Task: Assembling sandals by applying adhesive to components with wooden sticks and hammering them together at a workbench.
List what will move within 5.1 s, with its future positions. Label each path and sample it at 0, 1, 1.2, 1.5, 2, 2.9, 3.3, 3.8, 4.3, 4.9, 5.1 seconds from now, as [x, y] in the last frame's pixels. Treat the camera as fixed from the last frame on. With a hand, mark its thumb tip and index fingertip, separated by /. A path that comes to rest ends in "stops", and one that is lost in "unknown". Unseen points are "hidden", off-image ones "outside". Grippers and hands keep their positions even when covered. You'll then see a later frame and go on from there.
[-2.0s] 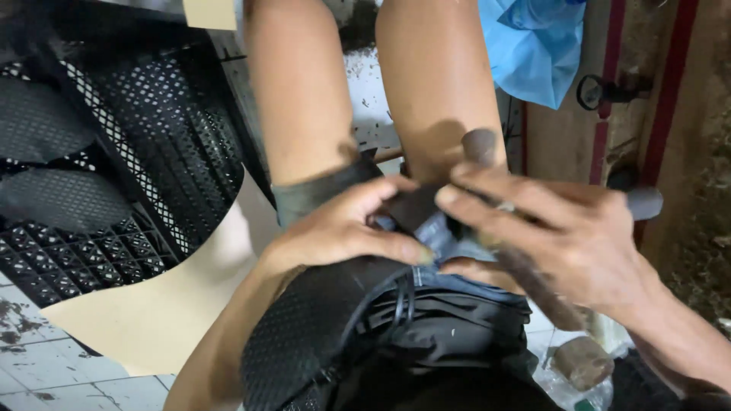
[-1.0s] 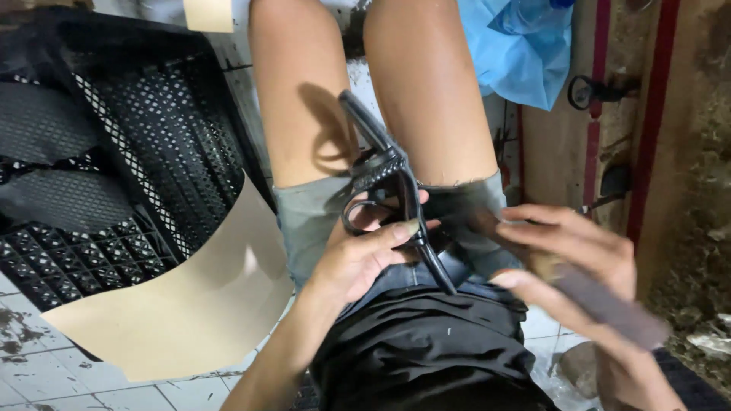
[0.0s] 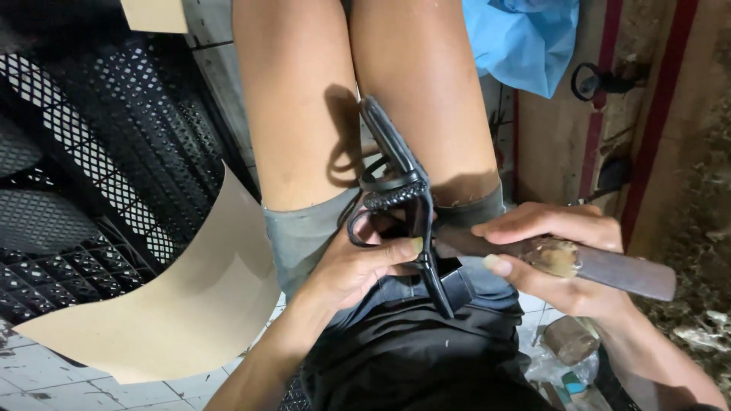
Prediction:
black strappy heeled sandal: [409, 205] [390, 217] [392, 213] [390, 210] [386, 201] [332, 190] [402, 191] [450, 194] [492, 249] [401, 244] [405, 252]
metal hammer with dark handle: [554, 259] [547, 293] [521, 287] [532, 276] [519, 277] outside outside outside outside hidden hidden
left hand: [418, 246]/[423, 208] [405, 295]/[418, 245] [411, 291]/[416, 238] [402, 294]/[406, 224] [400, 237]/[406, 239] [345, 265]/[334, 248] [316, 223]/[335, 202] [443, 202]/[430, 205] [446, 307]/[436, 190] [418, 283]/[410, 257] [422, 286]/[415, 268]
right hand: [487, 259]/[486, 236] [480, 293]/[483, 269] [456, 283]/[458, 264] [464, 279]/[464, 252] [453, 275]/[456, 251] outside [462, 286]/[447, 226] [473, 207]/[499, 201] [496, 257]/[495, 245] [425, 292]/[441, 252] [421, 288]/[447, 276]

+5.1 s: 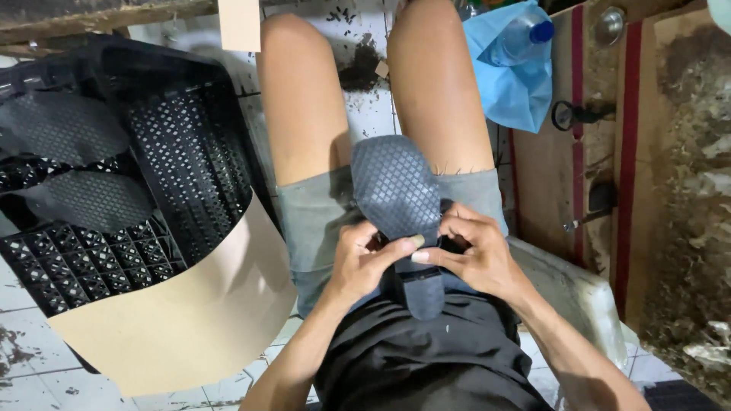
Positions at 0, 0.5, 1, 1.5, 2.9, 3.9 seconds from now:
black strappy heeled sandal: [405, 219] [413, 220] [427, 233] [422, 225] [441, 251] [419, 222]
left hand: [420, 243]/[414, 230] [410, 238]/[413, 228] [443, 261]/[442, 245] [413, 234]/[415, 226] [441, 195]/[437, 195] [402, 231]/[402, 219]
right hand: [419, 253]/[442, 244] [427, 237]/[452, 255] [442, 235]/[473, 235] [442, 226]/[466, 238] [449, 193]/[451, 203] [449, 210]/[471, 155]

